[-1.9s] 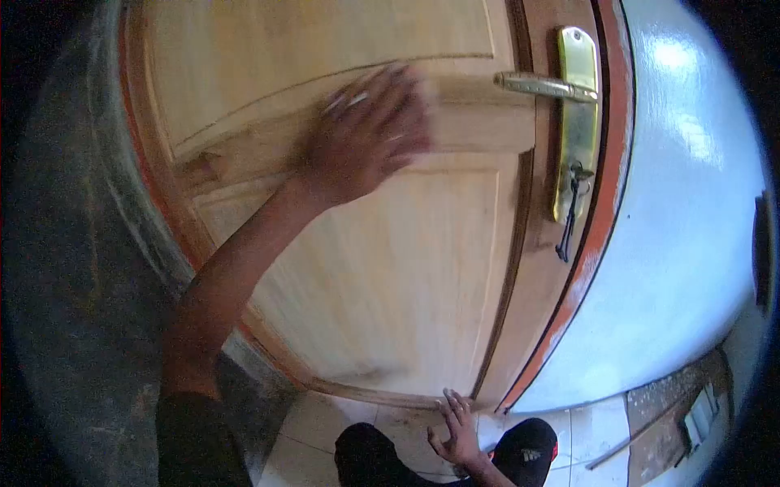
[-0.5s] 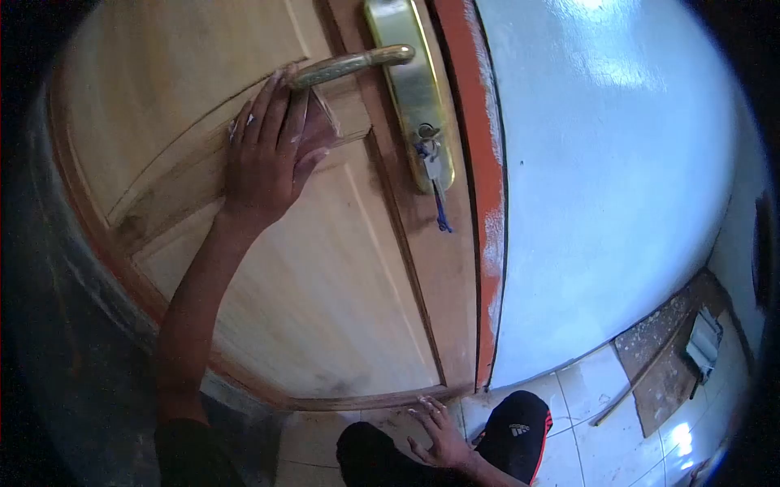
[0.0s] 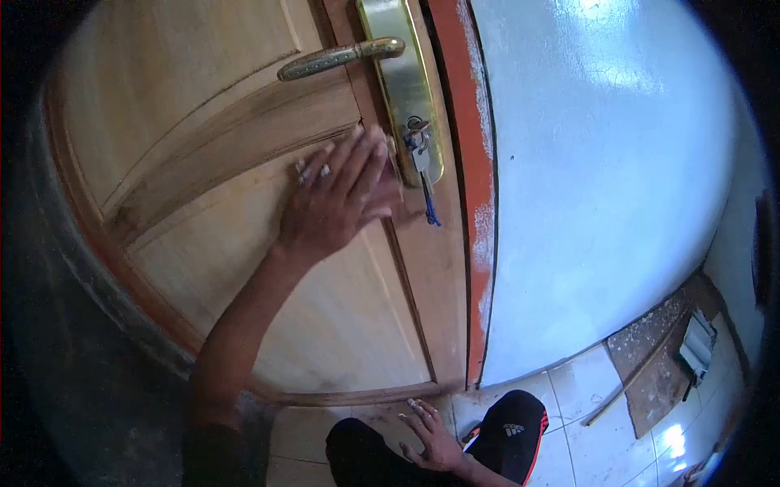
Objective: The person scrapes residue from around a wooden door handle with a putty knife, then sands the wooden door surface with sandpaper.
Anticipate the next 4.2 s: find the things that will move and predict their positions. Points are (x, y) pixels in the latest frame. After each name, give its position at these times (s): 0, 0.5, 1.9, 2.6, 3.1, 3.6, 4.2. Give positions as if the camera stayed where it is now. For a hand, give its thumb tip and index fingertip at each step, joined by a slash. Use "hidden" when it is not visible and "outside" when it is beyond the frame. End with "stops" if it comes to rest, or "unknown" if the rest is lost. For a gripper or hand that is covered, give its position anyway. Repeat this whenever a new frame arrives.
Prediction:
sanding block wrapped in reddish-brown sandpaper: (368, 183) (396, 253) (434, 254) (429, 269) (417, 233) (425, 275) (423, 271)
left hand: (389, 204)/(379, 137) (418, 274)/(408, 231) (299, 186)/(295, 153) (319, 96)/(299, 49) (313, 98)/(287, 59) (308, 96)/(284, 61) (312, 95)/(279, 58)
right hand: (402, 444)/(402, 414) (406, 444)/(405, 414) (418, 275)/(430, 246) (410, 286)/(416, 266) (401, 256)/(407, 233) (408, 288)/(410, 275) (407, 286)/(405, 271)

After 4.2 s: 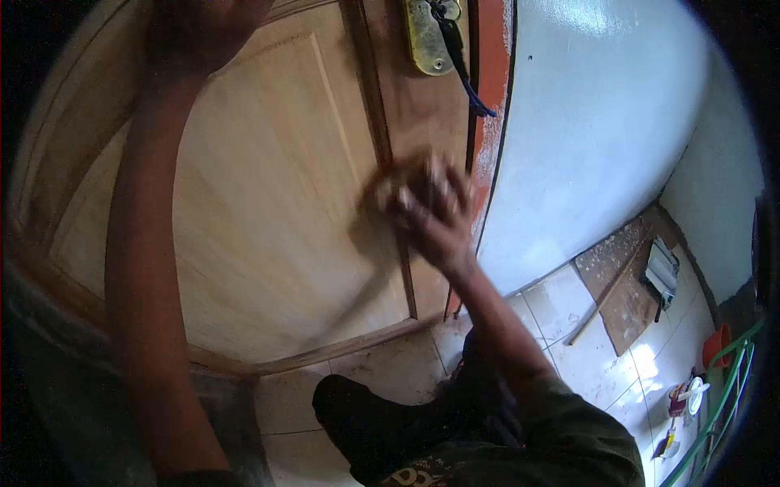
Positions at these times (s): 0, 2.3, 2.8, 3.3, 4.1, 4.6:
sanding block wrapped in reddish-brown sandpaper: (417, 191) hidden hidden (433, 121) (442, 169) (437, 229)

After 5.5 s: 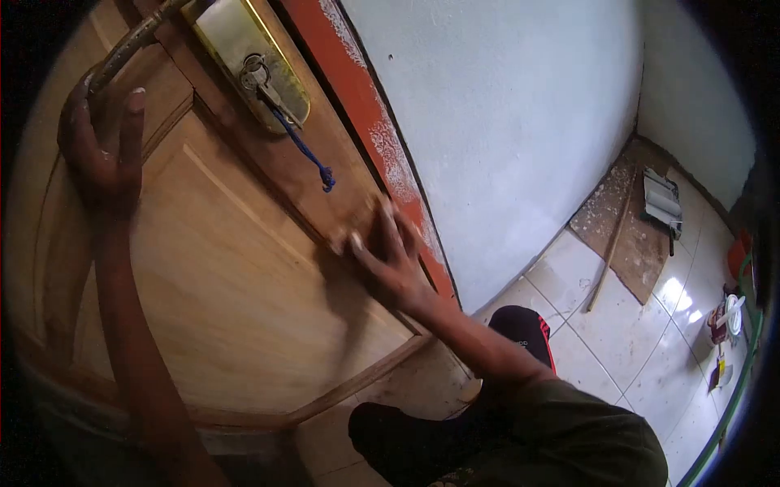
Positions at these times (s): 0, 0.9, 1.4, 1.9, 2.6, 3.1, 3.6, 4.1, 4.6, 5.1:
sanding block wrapped in reddish-brown sandpaper: (369, 237) (327, 162) (332, 181) (384, 246) (342, 194) (313, 188) (349, 209) (397, 298) (401, 303) (382, 274)
left hand: (134, 96)/(98, 70) (138, 97)/(105, 61) (135, 98)/(101, 73) (133, 103)/(96, 78) (128, 105)/(90, 80) (129, 105)/(89, 81) (120, 103)/(85, 85) (179, 205)/(108, 172) (350, 376)/(306, 353) (294, 394)/(261, 365)
right hand: (359, 256)/(351, 240) (325, 199)/(308, 170) (332, 222)/(321, 202) (366, 256)/(363, 242) (333, 218)/(316, 200) (333, 231)/(299, 221) (348, 239)/(325, 226) (388, 310)/(381, 300) (390, 311)/(391, 304) (363, 284)/(363, 272)

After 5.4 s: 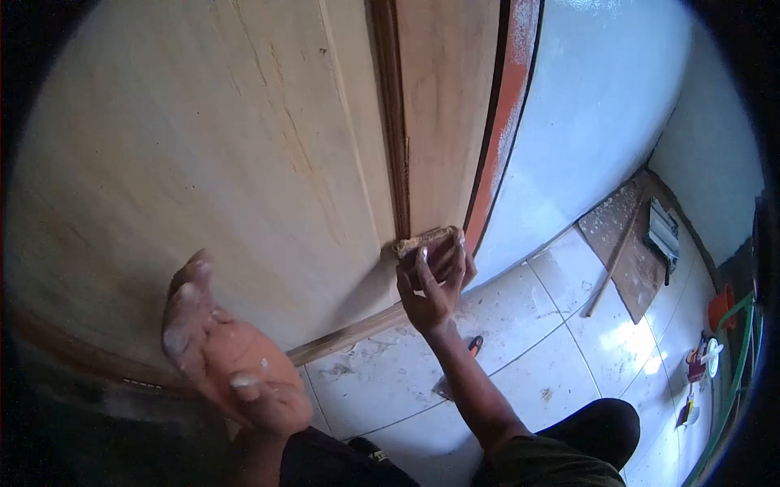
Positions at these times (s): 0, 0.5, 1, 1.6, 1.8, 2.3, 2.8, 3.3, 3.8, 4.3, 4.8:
sanding block wrapped in reddish-brown sandpaper: (430, 256) (377, 304) (386, 295) (438, 257) (444, 230) (461, 187) (445, 217) (460, 188) (444, 201) stops
left hand: (234, 377)/(182, 275) (381, 288)/(353, 247) (379, 283)/(352, 257) (386, 288)/(381, 266) (408, 305)/(400, 273) (404, 302)/(398, 274) (392, 284)/(389, 260) (388, 291)/(386, 266) (393, 285)/(391, 261) (397, 297)/(394, 271) (396, 292)/(387, 264)
right hand: (406, 263)/(418, 242) (408, 316)/(390, 269) (393, 295)/(389, 271) (431, 262)/(442, 239) (434, 232)/(449, 213) (453, 188)/(466, 171) (434, 211)/(450, 190) (448, 197)/(466, 172) (431, 202)/(449, 178) (433, 201)/(451, 180) (431, 196)/(453, 174)

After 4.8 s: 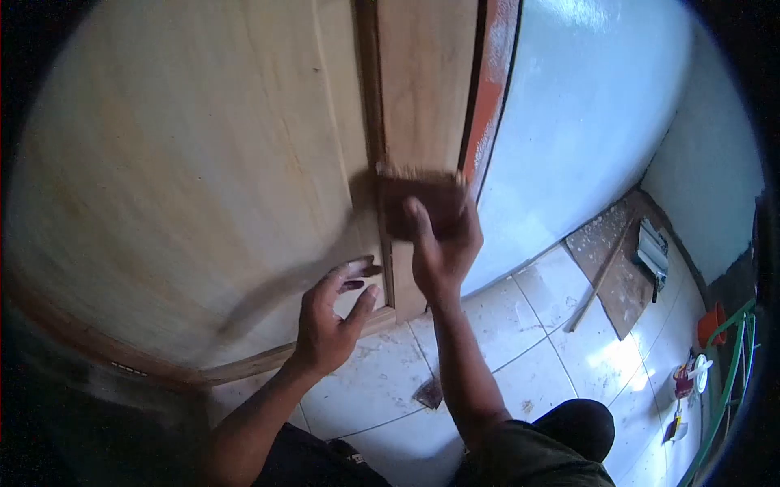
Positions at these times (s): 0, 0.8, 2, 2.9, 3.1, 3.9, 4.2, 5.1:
sanding block wrapped in reddish-brown sandpaper: (422, 205) (418, 224) (425, 115) (437, 106) (429, 151) (434, 86) (431, 152) (499, 36)
left hand: (374, 289)/(367, 264) (380, 288)/(370, 254) (368, 304)/(367, 278) (389, 317)/(387, 290) (391, 322)/(387, 296) (404, 331)/(404, 301) (412, 345)/(409, 317) (399, 378)/(397, 344)
right hand: (407, 202)/(429, 182) (395, 230)/(420, 213) (390, 148)/(441, 110) (399, 126)/(439, 89) (397, 165)/(434, 136) (402, 113)/(445, 75) (394, 172)/(437, 143) (462, 50)/(512, 22)

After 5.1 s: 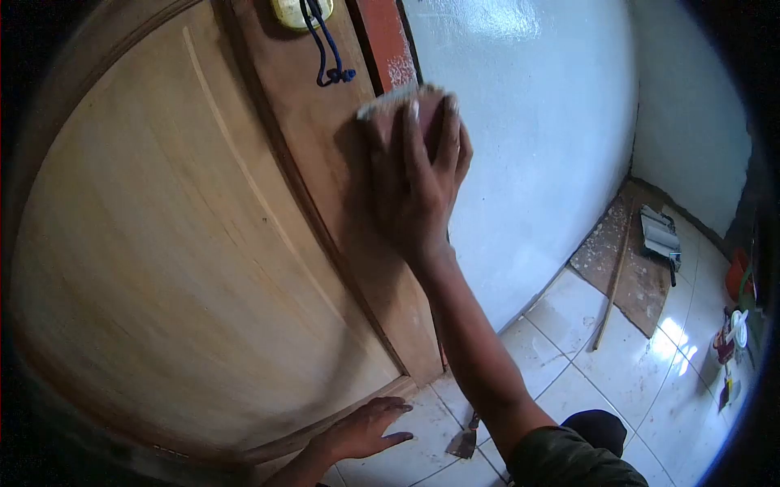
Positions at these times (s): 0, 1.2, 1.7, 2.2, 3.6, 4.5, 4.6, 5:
sanding block wrapped in reddish-brown sandpaper: (406, 128) (408, 220) (408, 216) (388, 164) (428, 303) (424, 292) (432, 330) (425, 303)
right hand: (380, 153)/(410, 110) (389, 239)/(412, 206) (390, 235)/(407, 203) (372, 193)/(390, 149) (407, 312)/(430, 295) (403, 302)/(426, 284) (411, 334)/(434, 319) (399, 312)/(426, 297)

